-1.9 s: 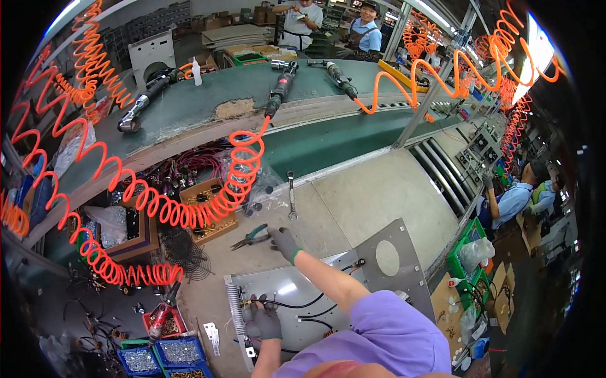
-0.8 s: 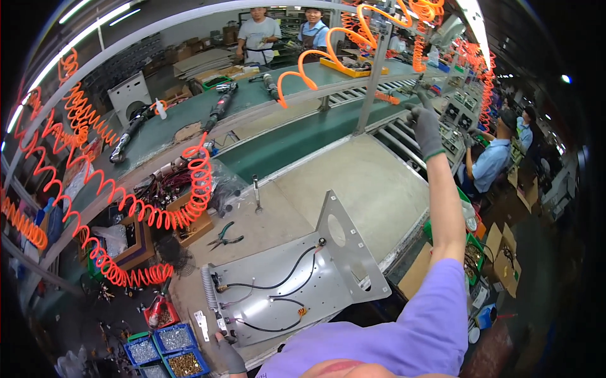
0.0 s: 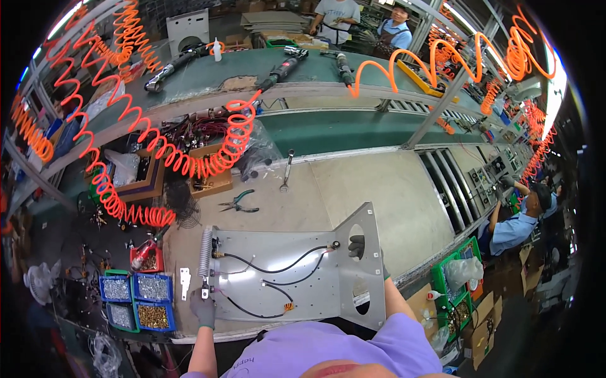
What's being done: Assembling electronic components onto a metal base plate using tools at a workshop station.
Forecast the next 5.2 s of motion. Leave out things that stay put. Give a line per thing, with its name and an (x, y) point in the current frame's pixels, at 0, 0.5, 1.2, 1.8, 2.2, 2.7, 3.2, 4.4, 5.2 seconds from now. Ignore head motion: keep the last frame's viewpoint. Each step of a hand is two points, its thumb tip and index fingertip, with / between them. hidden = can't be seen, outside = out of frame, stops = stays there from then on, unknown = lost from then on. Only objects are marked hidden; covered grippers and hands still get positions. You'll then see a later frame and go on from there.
metal base plate with wires: (294, 274) (315, 278) (315, 266) (289, 263) (284, 261) (274, 265) (277, 256) stops
left hand: (205, 294)/(203, 290) (221, 268)/(222, 273) (253, 225)/(250, 214) (299, 346)/(314, 331) (279, 338)/(291, 322) (252, 326)/(248, 310) (240, 319)/(232, 304) (229, 329)/(233, 329) (287, 340)/(292, 338)
right hand: (367, 238)/(353, 240) (398, 264)/(384, 270) (397, 287)/(384, 290) (394, 290)/(381, 295) (379, 298)/(362, 305) (355, 308)/(343, 306) (370, 274)/(358, 279) (297, 340)/(293, 337) (424, 364)/(424, 363)

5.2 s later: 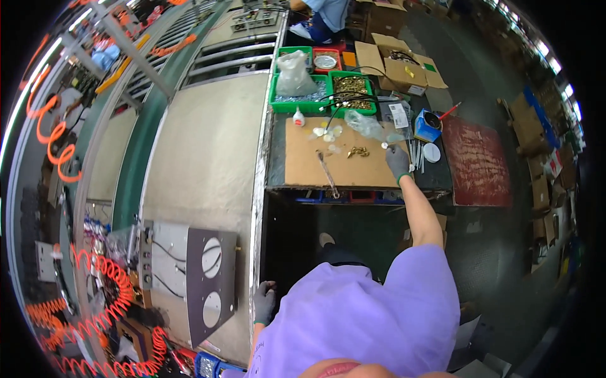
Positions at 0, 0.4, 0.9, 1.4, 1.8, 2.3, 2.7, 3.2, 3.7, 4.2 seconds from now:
clear plastic bag with white label: (398, 115) (396, 114) (383, 121) (391, 118) stops
long steel bolt: hidden hidden hidden hidden hidden (380, 150) (375, 163) (394, 162) (372, 168) (362, 165)
thin translucent washer: hidden hidden hidden hidden hidden hidden hidden hidden (323, 154) (346, 151)
left hand: (270, 290)/(272, 284) (279, 265)/(280, 262) (280, 254)/(281, 254) (283, 209)/(285, 208) (337, 181)/(337, 179) (381, 135)/(381, 142) (351, 161)/(348, 162) (329, 160)/(327, 155) (329, 161)/(325, 158) (345, 151)/(343, 152)
right hand: (389, 150)/(390, 149) (390, 122)/(408, 117) (386, 140)/(390, 127) (418, 166)/(422, 168) (421, 171)/(424, 170) (387, 153)/(384, 156) (385, 170)/(382, 173) (399, 174)/(396, 176) (382, 177)/(380, 179) (373, 174)/(372, 174)

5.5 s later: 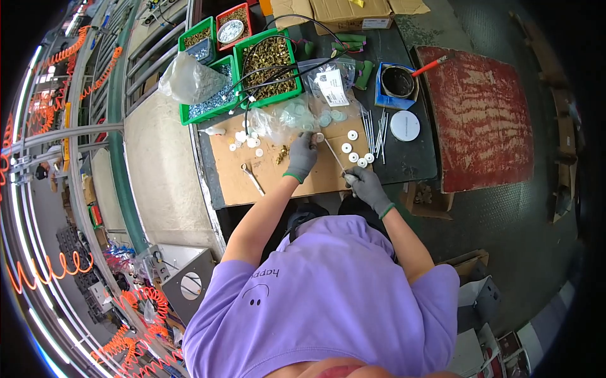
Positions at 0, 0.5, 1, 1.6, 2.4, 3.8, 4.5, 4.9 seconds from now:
long steel bolt: (335, 157) (325, 155) (354, 143) (388, 150) (379, 93) (309, 117) hidden hidden
white ceramic washer: (352, 135) (352, 135) (352, 135) (383, 158) (376, 120) (310, 117) hidden hidden
green tubular resistor with wires: hidden hidden hidden (353, 36) outside (285, 91) (306, 123) (329, 131)
left hand: (317, 138)/(314, 134) (308, 143)/(308, 138) (342, 138)/(345, 132) (360, 59)/(357, 44) outside (241, 70)/(262, 61) (286, 100)/(284, 104) (311, 113)/(308, 116)
right hand: (347, 177)/(344, 175) (339, 173)/(335, 173) (356, 155)/(353, 145) (393, 163)/(389, 155) (388, 128)/(381, 119) (322, 125)/(317, 117) (335, 107)/(306, 103) (345, 130)/(324, 107)

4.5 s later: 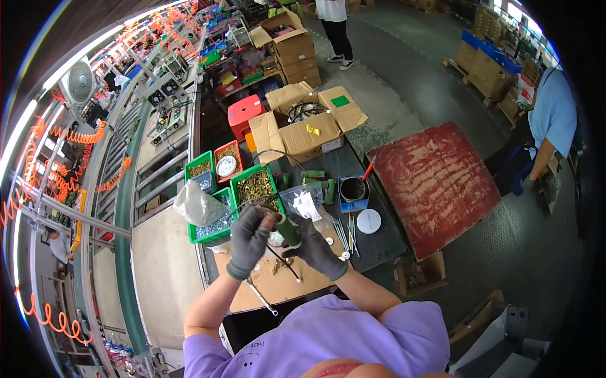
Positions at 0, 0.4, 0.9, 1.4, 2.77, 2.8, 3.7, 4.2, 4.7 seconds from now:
long steel bolt: hidden hidden hidden (322, 227) (390, 280) (394, 282) (434, 307) (434, 300) (431, 299)
green tubular resistor with wires: (288, 232) (302, 233) (314, 238) (337, 241) (394, 295) (398, 299) (427, 322) (425, 315) (421, 313)
worn red-topped table: (436, 187) (436, 187) (436, 187) (436, 187) (436, 187) (436, 187) (454, 191) (444, 173) (437, 162)
left hand: (272, 217)/(272, 220) (287, 222)/(287, 225) (298, 227)/(296, 227) (311, 234)/(313, 231) (374, 261)/(380, 255) (382, 261)/(389, 254) (412, 257)/(421, 256) (407, 240)/(414, 238) (398, 213)/(402, 208)
right hand: (306, 219)/(287, 220) (312, 230)/(298, 220) (324, 235)/(310, 223) (343, 242)/(326, 230) (415, 290)/(393, 287) (416, 293)/(396, 291) (437, 325)/(430, 310) (436, 319)/(426, 308) (435, 318)/(413, 315)

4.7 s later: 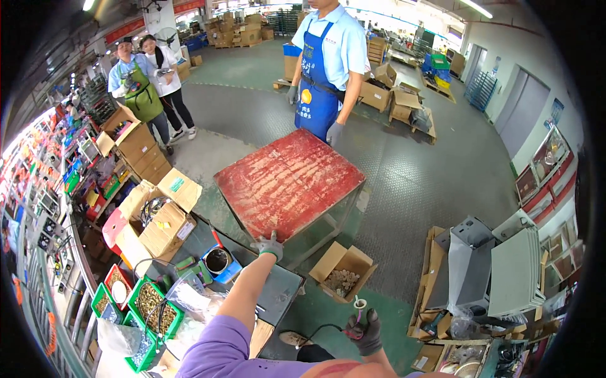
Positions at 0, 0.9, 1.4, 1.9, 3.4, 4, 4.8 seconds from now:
long steel bolt: (358, 300) (253, 361) (267, 356) (270, 341) (252, 331) (238, 335) hidden
green tubular resistor with wires: (360, 316) (270, 368) (283, 364) (286, 350) (271, 339) (257, 341) (255, 349)
white ceramic washer: hidden (228, 322) (228, 322) (228, 322) (230, 319) (223, 339) (228, 355)
left hand: (279, 251)/(281, 244) (197, 374)/(195, 370) (189, 355)/(188, 355) (166, 318)/(164, 317) (227, 317)/(232, 314) (216, 331)/(226, 328) (223, 349)/(232, 344)
right hand: (376, 309)/(353, 322) (275, 358)/(259, 364) (288, 355)/(277, 360) (291, 339)/(278, 346) (275, 328)/(265, 337) (259, 334)/(248, 336) (256, 341)/(247, 346)

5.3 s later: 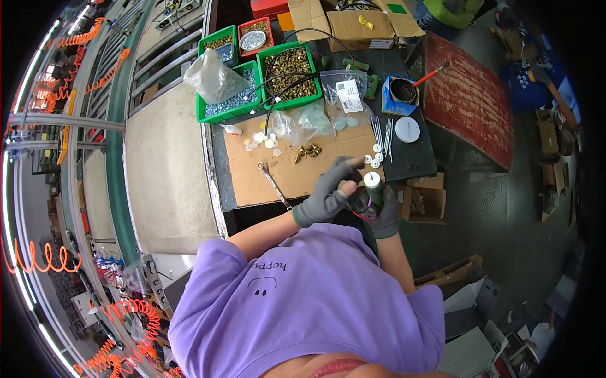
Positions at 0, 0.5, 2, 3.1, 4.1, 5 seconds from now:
green tubular resistor with wires: (375, 193) (371, 198) (371, 179) (388, 167) (363, 146) (251, 229)
white ceramic washer: (372, 179) (365, 182) (363, 163) (378, 151) (346, 136) (228, 235)
left hand: (356, 187)/(359, 165) (268, 148)/(267, 141) (356, 147)/(360, 151) (371, 162)/(377, 142) (344, 138)/(345, 127) (219, 244)/(221, 245)
right hand: (386, 185)/(366, 178) (385, 188)/(366, 188) (381, 175)/(367, 177) (394, 160)/(373, 154) (365, 135)/(344, 138) (256, 197)/(238, 213)

